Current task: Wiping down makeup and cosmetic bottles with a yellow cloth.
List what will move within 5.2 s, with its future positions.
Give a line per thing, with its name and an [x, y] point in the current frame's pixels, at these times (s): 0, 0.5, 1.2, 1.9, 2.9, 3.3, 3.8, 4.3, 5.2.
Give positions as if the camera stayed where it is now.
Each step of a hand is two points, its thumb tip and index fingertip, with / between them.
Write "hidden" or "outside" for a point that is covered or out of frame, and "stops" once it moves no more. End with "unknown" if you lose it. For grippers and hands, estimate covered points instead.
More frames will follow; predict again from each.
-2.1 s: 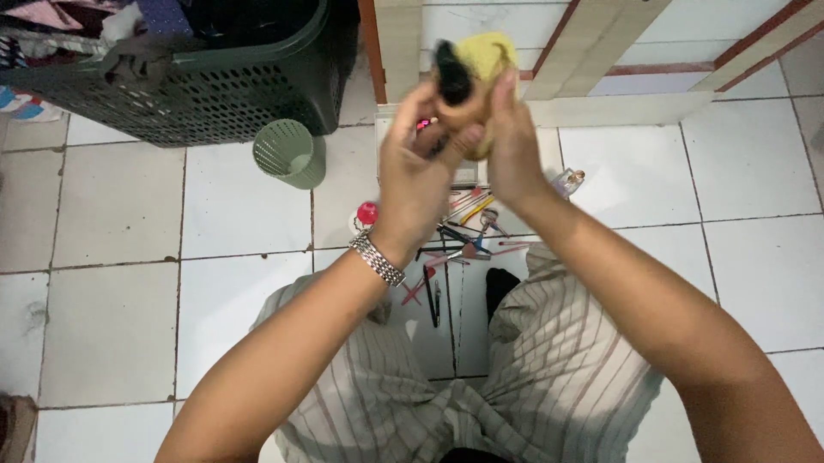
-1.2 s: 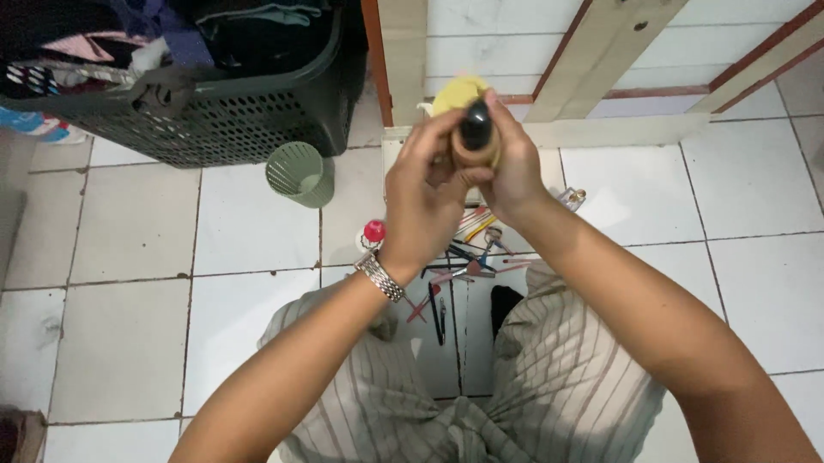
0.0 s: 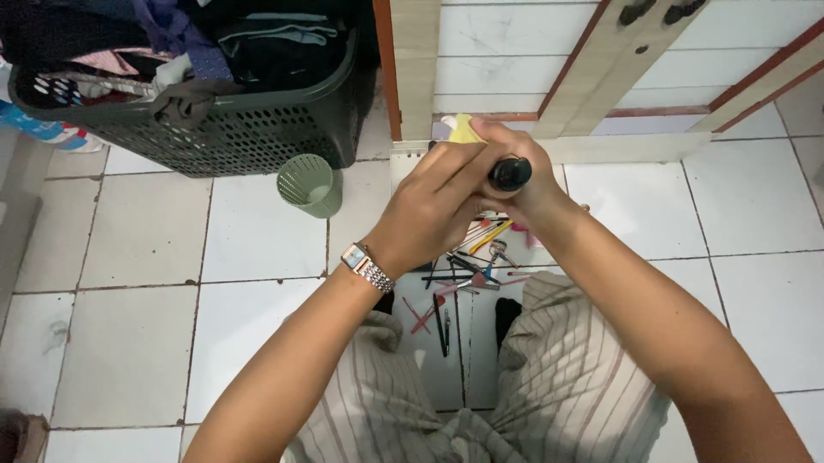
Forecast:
beige foundation bottle with black pump: [502, 179] [470, 143] [443, 120] [467, 133] [474, 153] [467, 137] [503, 152] [488, 161] [428, 118]
yellow cloth: [462, 130] [507, 112] [469, 132] [493, 113] [489, 116] [480, 144] [451, 125] [477, 202] [456, 117]
left hand: [485, 200]/[500, 146] [465, 151]/[461, 102] [454, 152]/[432, 101] [477, 172]/[463, 112] [477, 179]/[470, 129] [454, 157]/[454, 128] [498, 180]/[498, 120] [491, 201]/[486, 135] [429, 138]/[449, 122]
right hand: [484, 120]/[479, 146] [506, 122]/[490, 80] [469, 150]/[465, 99] [507, 125]/[465, 123] [509, 112]/[475, 126] [488, 147]/[479, 101] [508, 130]/[467, 131] [493, 119]/[457, 136] [447, 162]/[448, 103]

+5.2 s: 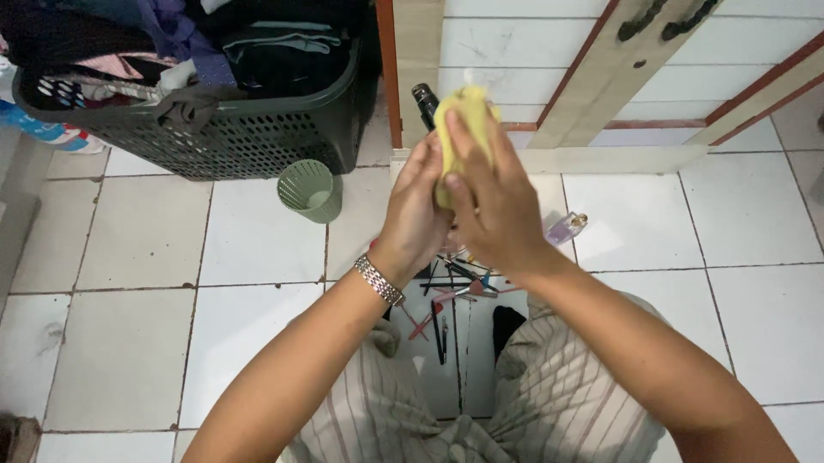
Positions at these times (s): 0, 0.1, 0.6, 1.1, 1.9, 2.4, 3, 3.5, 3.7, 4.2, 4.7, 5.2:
beige foundation bottle with black pump: [435, 129] [454, 139] [498, 166] [443, 131] [459, 161] [481, 157] [474, 177] [461, 157] [470, 143] [464, 167] [454, 157] [441, 137]
yellow cloth: [463, 129] [485, 116] [491, 215] [496, 177] [443, 220] [472, 181] [515, 157] [491, 167] [477, 168] [499, 152] [482, 181] [475, 162]
left hand: [435, 148]/[456, 133] [458, 154]/[460, 131] [482, 192]/[502, 135] [441, 137]/[434, 105] [434, 139]/[475, 152] [439, 135]/[496, 158] [434, 139]/[483, 161] [425, 139]/[471, 141] [439, 145]/[480, 155] [448, 142]/[467, 149] [448, 149]/[455, 133] [432, 138]/[443, 120]
right hand: [454, 174]/[456, 115] [495, 147]/[474, 95] [497, 145]/[473, 154] [499, 138]/[488, 162] [439, 244]/[451, 217] [457, 225]/[470, 216] [508, 151]/[523, 138] [496, 159]/[507, 153] [471, 201]/[473, 194] [483, 149]/[490, 135] [491, 156]/[487, 152] [483, 164]/[487, 154]

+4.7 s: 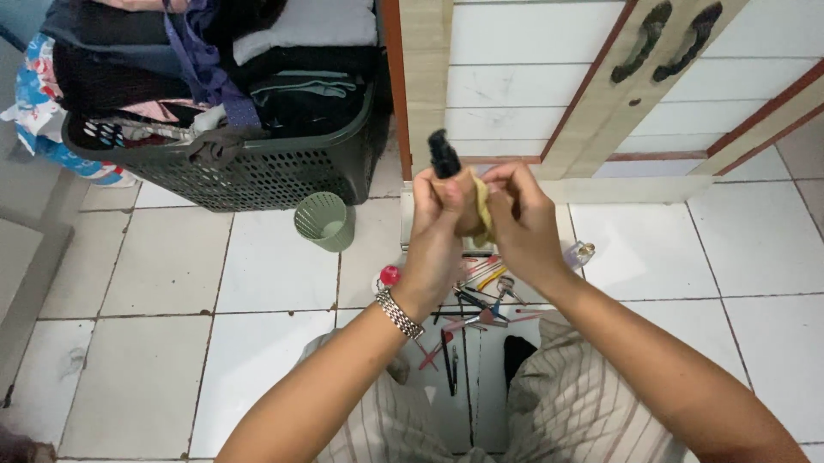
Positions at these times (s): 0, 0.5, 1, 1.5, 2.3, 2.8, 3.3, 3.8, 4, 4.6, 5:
beige foundation bottle with black pump: [455, 190] [442, 172] [484, 186] [504, 195] [488, 196] [478, 192] [482, 186] [465, 177] [455, 168] [474, 169] [472, 177]
yellow cloth: [482, 212] [474, 195] [490, 241] [505, 153] [517, 195] [512, 200] [524, 184] [514, 177] [488, 196] [490, 216] [489, 219]
left hand: [448, 183]/[455, 169] [434, 174]/[445, 157] [490, 200]/[488, 158] [515, 210]/[500, 179] [476, 191]/[487, 168] [480, 187]/[460, 181] [458, 168]/[483, 175] [434, 160]/[464, 166] [443, 169]/[476, 168] [482, 185]/[472, 141] [480, 199]/[468, 150]
right hand: [489, 189]/[485, 185] [481, 197]/[485, 187] [496, 183]/[471, 183] [519, 162]/[513, 148] [517, 163]/[506, 159] [507, 168]/[503, 161] [521, 163]/[510, 151] [498, 170]/[520, 137] [472, 197]/[485, 170] [497, 182]/[478, 169] [494, 179]/[466, 173]

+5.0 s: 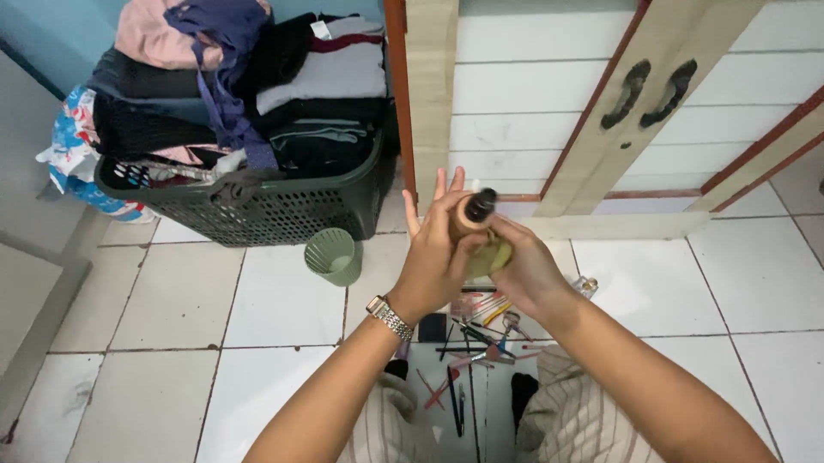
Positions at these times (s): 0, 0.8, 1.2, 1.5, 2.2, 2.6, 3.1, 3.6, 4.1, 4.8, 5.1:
beige foundation bottle with black pump: [472, 216] [489, 234] [488, 234] [440, 197] [443, 203] [449, 206] [465, 209] [460, 202] [482, 225] [532, 239] [565, 258]
yellow cloth: [489, 255] [501, 265] [504, 268] [459, 232] [473, 234] [493, 222] [504, 218] [492, 205] [510, 193] [548, 229] [560, 265]
left hand: [480, 236]/[468, 192] [505, 256]/[481, 203] [501, 261]/[483, 208] [460, 214]/[441, 192] [458, 229]/[434, 196] [472, 217]/[448, 186] [491, 223]/[458, 192] [459, 214]/[453, 187] [489, 239]/[476, 200] [518, 266]/[500, 211] [550, 302]/[564, 262]
right hand: [493, 217]/[467, 211] [497, 220]/[466, 227] [492, 219]/[473, 227] [487, 239]/[464, 216] [460, 247]/[464, 198] [487, 216]/[470, 214] [499, 216]/[480, 214] [480, 225]/[484, 184] [507, 199]/[499, 210] [520, 240]/[537, 234] [550, 275]/[557, 262]

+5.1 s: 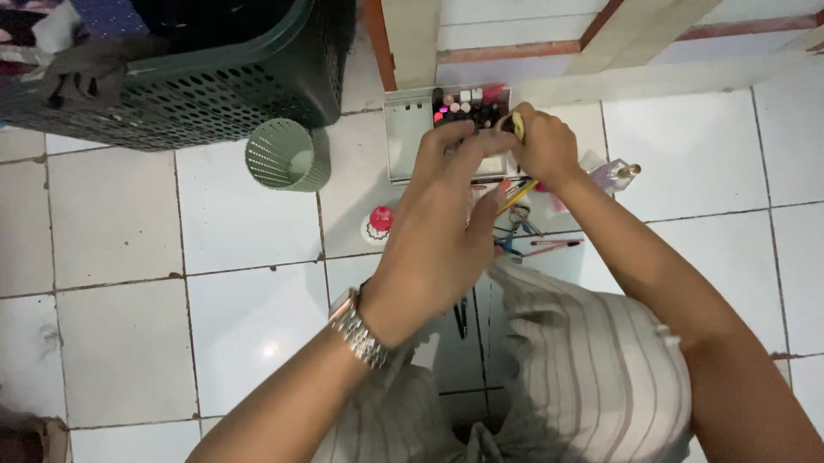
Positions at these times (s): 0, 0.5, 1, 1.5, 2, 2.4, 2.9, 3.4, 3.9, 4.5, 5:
beige foundation bottle with black pump: [506, 130] [522, 163] [430, 140] stops
yellow cloth: [518, 125] [532, 160] [537, 178] [532, 222] [528, 226] [518, 200] [576, 175] [428, 242] [262, 194] [243, 308] [378, 52]
pink spray bottle with pale blue nozzle: [560, 202] [560, 202] [560, 202] [560, 202] [560, 202] [504, 129] [518, 88] [312, 191] [237, 250] [151, 240] [199, 266]
left hand: [490, 202]/[505, 137] [527, 230]/[536, 188] [509, 193]/[520, 161] [477, 163]/[467, 174] [473, 156]/[458, 172] [467, 169]/[456, 174] [410, 152]/[412, 165] [241, 93]/[347, 156] [228, 111]/[308, 124] [217, 98]/[317, 82] [210, 106]/[301, 91]
right hand: [507, 140]/[514, 122] [516, 168]/[526, 152] [524, 184]/[527, 176] [518, 214]/[524, 220] [518, 226]/[525, 225] [508, 200]/[531, 185] [564, 157]/[583, 157] [384, 276]/[392, 217] [295, 241]/[256, 236] [297, 337]/[236, 353] [386, 12]/outside

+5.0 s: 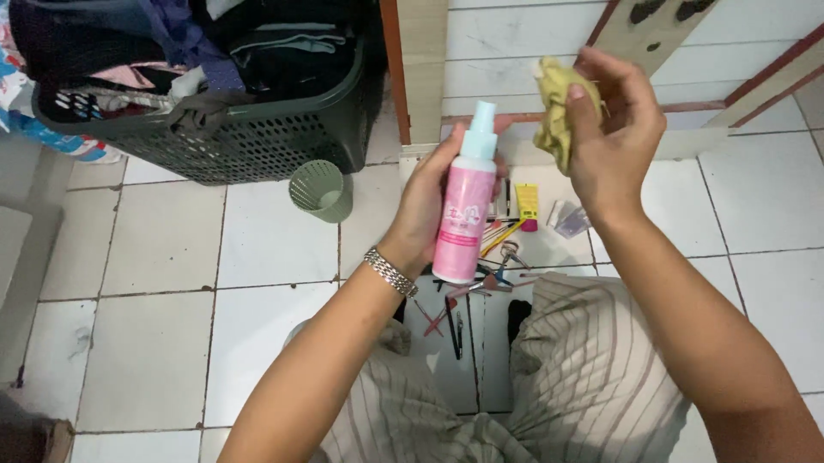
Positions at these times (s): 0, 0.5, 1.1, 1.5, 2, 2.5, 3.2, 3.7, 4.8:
yellow cloth: [561, 109] [448, 257] [475, 216] [471, 242] [481, 233] [475, 176] [453, 226] [459, 233] [480, 205]
pink spray bottle with pale blue nozzle: [466, 203] [449, 177] [435, 169] [449, 160] [458, 160] [443, 164] [445, 157] [446, 171] [452, 169]
left hand: [457, 124]/[506, 124] [420, 110]/[450, 124] [396, 102]/[433, 109] [432, 140]/[426, 99] [435, 121]/[440, 96] [406, 108]/[423, 105] [415, 111]/[472, 100] [420, 112]/[483, 101] [403, 135]/[453, 120]
right hand: [573, 90]/[578, 63] [469, 273]/[454, 274] [480, 198]/[474, 174] [484, 185]/[450, 187] [485, 186]/[480, 199] [486, 187]/[474, 162] [490, 272]/[470, 253] [491, 268]/[482, 257] [475, 221]/[494, 153]

